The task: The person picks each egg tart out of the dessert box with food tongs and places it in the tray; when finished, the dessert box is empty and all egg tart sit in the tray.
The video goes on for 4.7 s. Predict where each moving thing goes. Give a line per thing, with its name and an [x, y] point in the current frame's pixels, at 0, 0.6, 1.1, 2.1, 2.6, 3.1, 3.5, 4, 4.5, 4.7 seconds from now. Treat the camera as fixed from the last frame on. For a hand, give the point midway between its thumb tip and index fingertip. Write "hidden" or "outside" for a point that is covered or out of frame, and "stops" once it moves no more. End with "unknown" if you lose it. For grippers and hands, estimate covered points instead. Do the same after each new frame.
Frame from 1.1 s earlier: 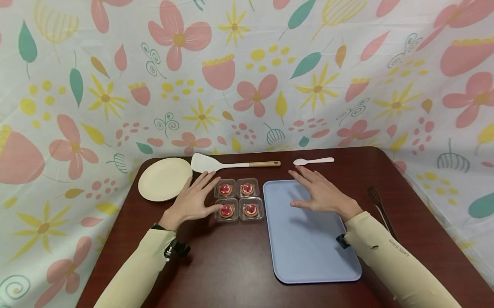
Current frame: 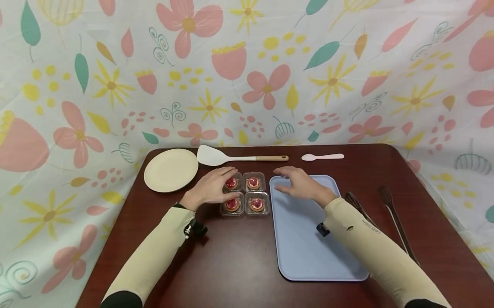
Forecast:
left hand: [246, 182] [253, 180] [255, 179] stops
right hand: [282, 179] [274, 176] [270, 172] stops

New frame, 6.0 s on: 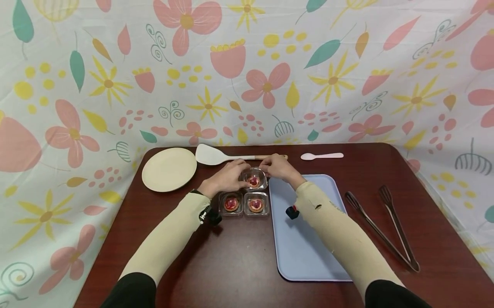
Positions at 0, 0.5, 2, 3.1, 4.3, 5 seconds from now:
clear plastic dessert box lid: [253, 178] [253, 176] [254, 179] [254, 183] [256, 198] [256, 208]
left hand: [259, 176] [260, 175] [261, 177] [259, 184] [260, 199] [260, 211]
right hand: [268, 168] [269, 167] [271, 169] [271, 186] [269, 201] [270, 210]

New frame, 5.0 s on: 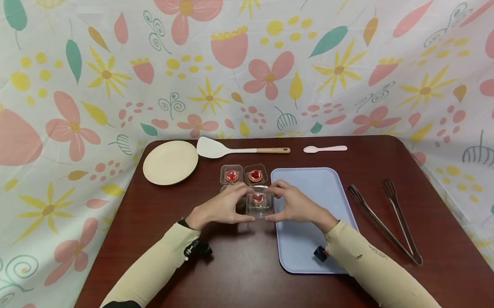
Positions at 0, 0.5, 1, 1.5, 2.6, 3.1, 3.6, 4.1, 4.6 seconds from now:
clear plastic dessert box lid: [259, 203] [258, 215] [260, 222] stops
left hand: [263, 206] [261, 215] [262, 224] [262, 225] [263, 223] [262, 223] [262, 221] [263, 216] [262, 206]
right hand: [272, 205] [271, 214] [271, 222] [271, 223] [270, 222] [272, 223] [272, 209] [276, 196] [276, 190]

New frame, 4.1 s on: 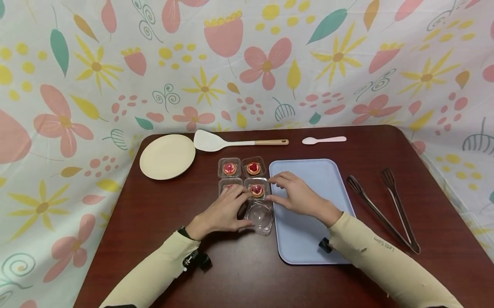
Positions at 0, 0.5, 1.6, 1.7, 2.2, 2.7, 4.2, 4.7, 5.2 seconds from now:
left hand: [262, 210] [261, 199] [261, 190] [261, 190] [261, 191] [262, 192] [264, 190] [264, 188] [264, 184]
right hand: [275, 190] [275, 183] [273, 181] [273, 181] [273, 180] [276, 181] [271, 178] [271, 177] [272, 173]

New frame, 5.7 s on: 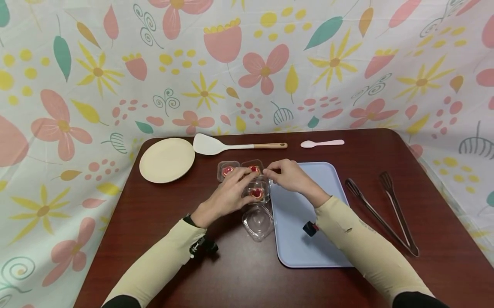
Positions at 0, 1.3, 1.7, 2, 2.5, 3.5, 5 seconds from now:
clear plastic dessert box lid: [257, 187] [260, 198] [259, 204] [257, 206] [257, 212] [257, 221] [262, 246]
left hand: [265, 186] [271, 198] [270, 202] [269, 202] [268, 201] [268, 219] [267, 248]
right hand: [271, 174] [276, 196] [275, 203] [274, 203] [276, 205] [273, 220] [270, 245]

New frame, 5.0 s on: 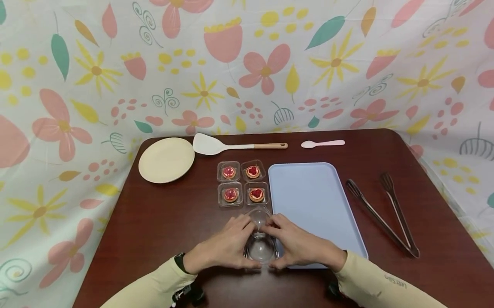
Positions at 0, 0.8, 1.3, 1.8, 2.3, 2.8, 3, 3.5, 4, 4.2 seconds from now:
left hand: [267, 249] [267, 253] [268, 252] [267, 252] [267, 249] [258, 232] [254, 223] [247, 208] [241, 198] [240, 197]
right hand: [270, 246] [271, 252] [271, 252] [270, 251] [270, 245] [267, 226] [265, 220] [257, 207] [250, 193] [249, 189]

